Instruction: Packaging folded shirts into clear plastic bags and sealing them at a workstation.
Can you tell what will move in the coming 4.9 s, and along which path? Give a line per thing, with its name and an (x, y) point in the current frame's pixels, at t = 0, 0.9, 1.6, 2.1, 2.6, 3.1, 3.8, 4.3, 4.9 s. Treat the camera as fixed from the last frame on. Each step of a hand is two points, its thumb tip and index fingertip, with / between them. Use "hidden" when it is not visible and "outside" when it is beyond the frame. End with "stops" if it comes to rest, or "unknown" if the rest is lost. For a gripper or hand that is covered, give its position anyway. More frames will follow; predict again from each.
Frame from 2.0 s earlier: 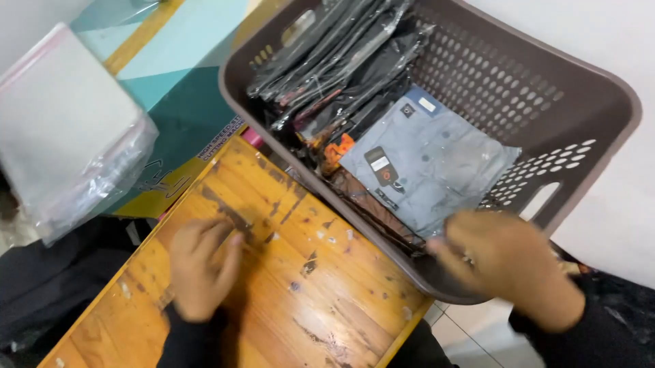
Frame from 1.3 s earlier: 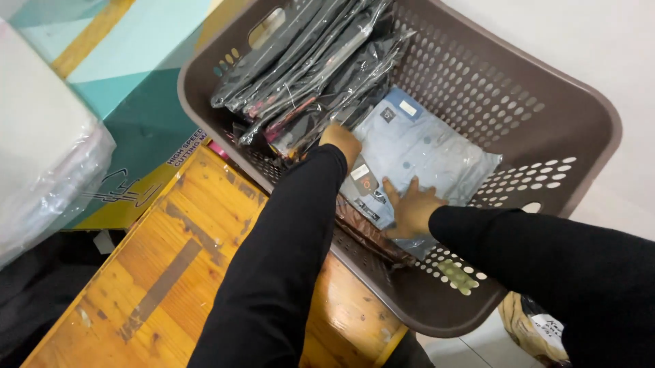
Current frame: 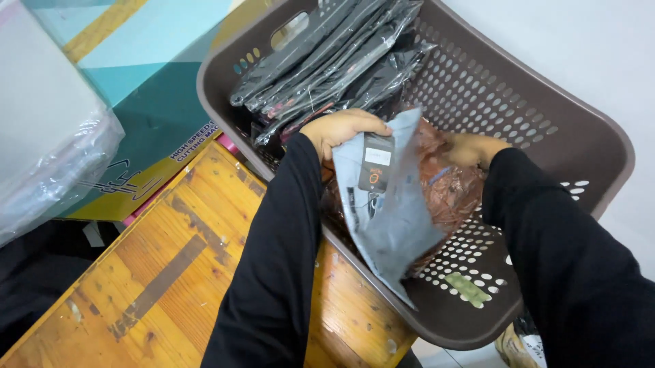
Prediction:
light blue folded shirt: (387, 199) (360, 155) outside outside outside outside outside outside outside
clear plastic bag with white sticker: (387, 199) (360, 155) outside outside outside outside outside outside outside
rust-orange bagged shirt: (448, 189) (275, 297) stops
left hand: (392, 145)/(397, 146) (280, 150)/(281, 127) outside outside outside outside outside outside outside
right hand: (438, 163)/(437, 139) (434, 88)/(426, 86) (198, 331)/(194, 318) (173, 325)/(171, 304) (195, 324)/(185, 301) (206, 318)/(192, 289) (167, 325)/(165, 341) outside (182, 264)/(183, 259)

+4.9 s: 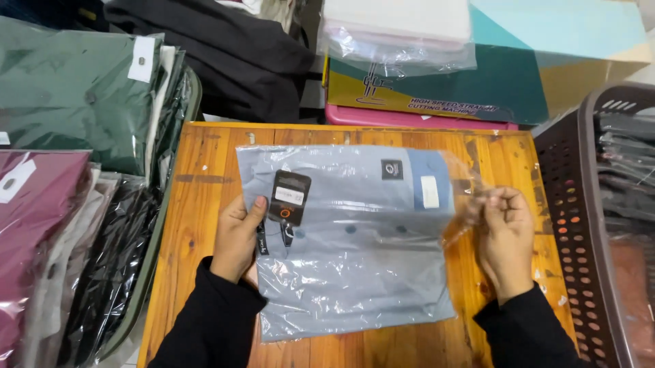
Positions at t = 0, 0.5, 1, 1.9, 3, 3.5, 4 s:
light blue folded shirt: (350, 240) (343, 227) (335, 232) (339, 229) (361, 227) (467, 207) (455, 214)
clear plastic bag with white sticker: (356, 240) (346, 228) (348, 232) (350, 227) (360, 228) (257, 196) (234, 192)
left hand: (264, 190)/(275, 187) (271, 219)/(259, 183) (269, 207)/(268, 193) (281, 214)/(276, 180) (268, 211)/(268, 183) (144, 194)/(124, 157) (133, 199)/(111, 165)
right hand: (492, 195)/(495, 193) (458, 214)/(457, 186) (497, 198)/(484, 206) (421, 231)/(432, 210) (445, 214)/(442, 209) (533, 193)/(541, 205) (330, 307)/(333, 257)

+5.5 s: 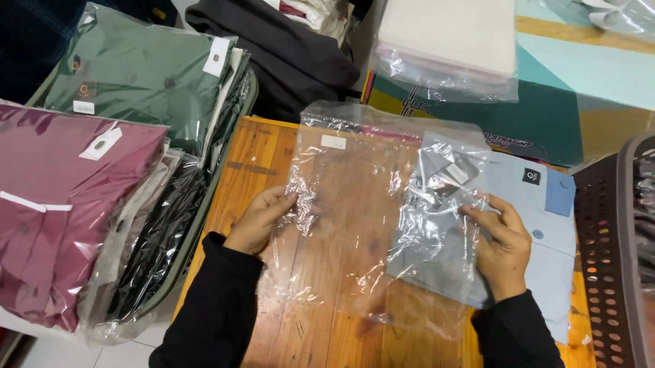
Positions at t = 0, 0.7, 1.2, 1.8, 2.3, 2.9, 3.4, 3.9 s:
clear plastic bag with white sticker: (379, 220) (380, 210) (379, 232) (437, 277) (400, 250) (392, 239) (398, 237) (398, 234)
left hand: (297, 193)/(307, 190) (321, 261)/(285, 164) (313, 275)/(277, 242) (339, 260)/(337, 187) (314, 203)/(310, 183) (352, 292)/(353, 264) (326, 279)/(335, 265) (316, 267)/(315, 272)
right hand: (464, 218)/(467, 209) (483, 252)/(475, 231) (499, 277)/(504, 256) (495, 201)/(482, 205) (528, 240)/(534, 200) (438, 301)/(433, 245) (462, 306)/(444, 280) (477, 281)/(470, 294)

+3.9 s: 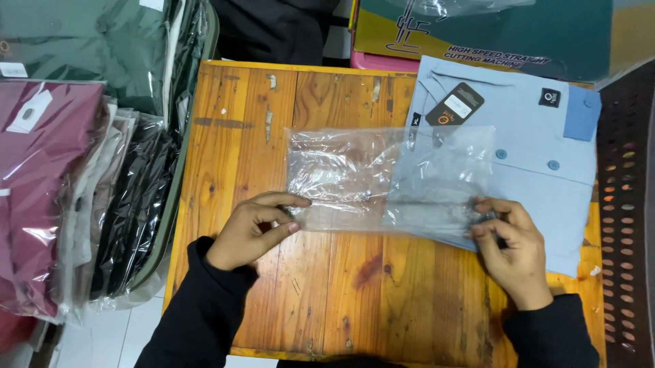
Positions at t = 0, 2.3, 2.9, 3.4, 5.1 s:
clear plastic bag with white sticker: (389, 181) outside outside (76, 267) hidden
left hand: (300, 226)/(299, 232) outside outside (57, 250)/(40, 242) (231, 328)/(234, 307)
right hand: (478, 224)/(471, 238) (218, 347)/(196, 359) (7, 342)/outside (119, 315)/(88, 296) (438, 235)/(436, 204)

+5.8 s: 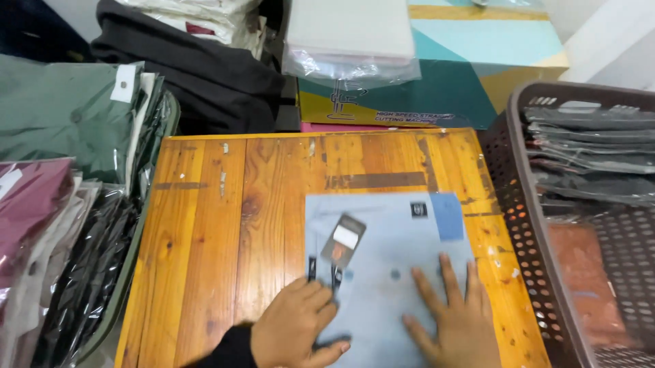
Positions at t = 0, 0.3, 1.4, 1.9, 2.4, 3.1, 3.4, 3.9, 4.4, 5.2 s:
light blue folded shirt: (394, 281) (355, 227) stops
smooth clear plastic bag: hidden hidden hidden hidden hidden hidden hidden (348, 18) (349, 22) (353, 123)
left hand: (352, 333)/(325, 315) (341, 262)/(361, 234) (339, 79)/(334, 82) (323, 70)/(329, 35) (327, 60)/(330, 62) (335, 64)/(337, 55) (331, 58)/(333, 52) (350, 88)/(357, 64) (353, 93)/(348, 67) (341, 75)/(344, 67)
right hand: (406, 317)/(416, 268) (412, 263)/(409, 221) (343, 83)/(343, 77) (357, 78)/(364, 48) (360, 74)/(358, 62) (360, 69)/(359, 67) (361, 77)/(360, 76) (365, 73)/(368, 71) (361, 55)/(363, 55) (339, 201)/(347, 197)

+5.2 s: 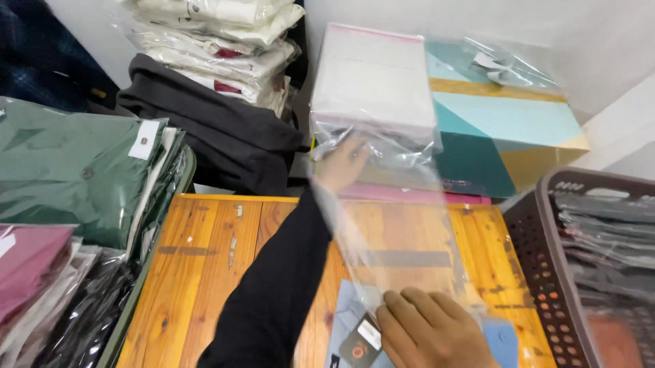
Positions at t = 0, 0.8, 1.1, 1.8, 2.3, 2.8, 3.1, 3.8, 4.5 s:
light blue folded shirt: (420, 337) (420, 337) (420, 337) outside outside outside outside outside outside
smooth clear plastic bag: (394, 225) (352, 332) (307, 352) (278, 312) (243, 290) (255, 278) (257, 272) (260, 273) (276, 277)
left hand: (368, 150)/(370, 141) (271, 290)/(284, 253) (226, 298)/(247, 269) outside/(322, 317) (338, 322)/(332, 287) (329, 323)/(338, 290) (323, 316)/(340, 301) (337, 339)/(351, 303) outside/(358, 322)
right hand: (375, 320)/(383, 312) outside (402, 341)/(407, 301) (407, 340)/(419, 289) outside/(444, 335) outside/(443, 335) outside/(443, 333) (399, 349)/(397, 334) (394, 322)/(395, 319)

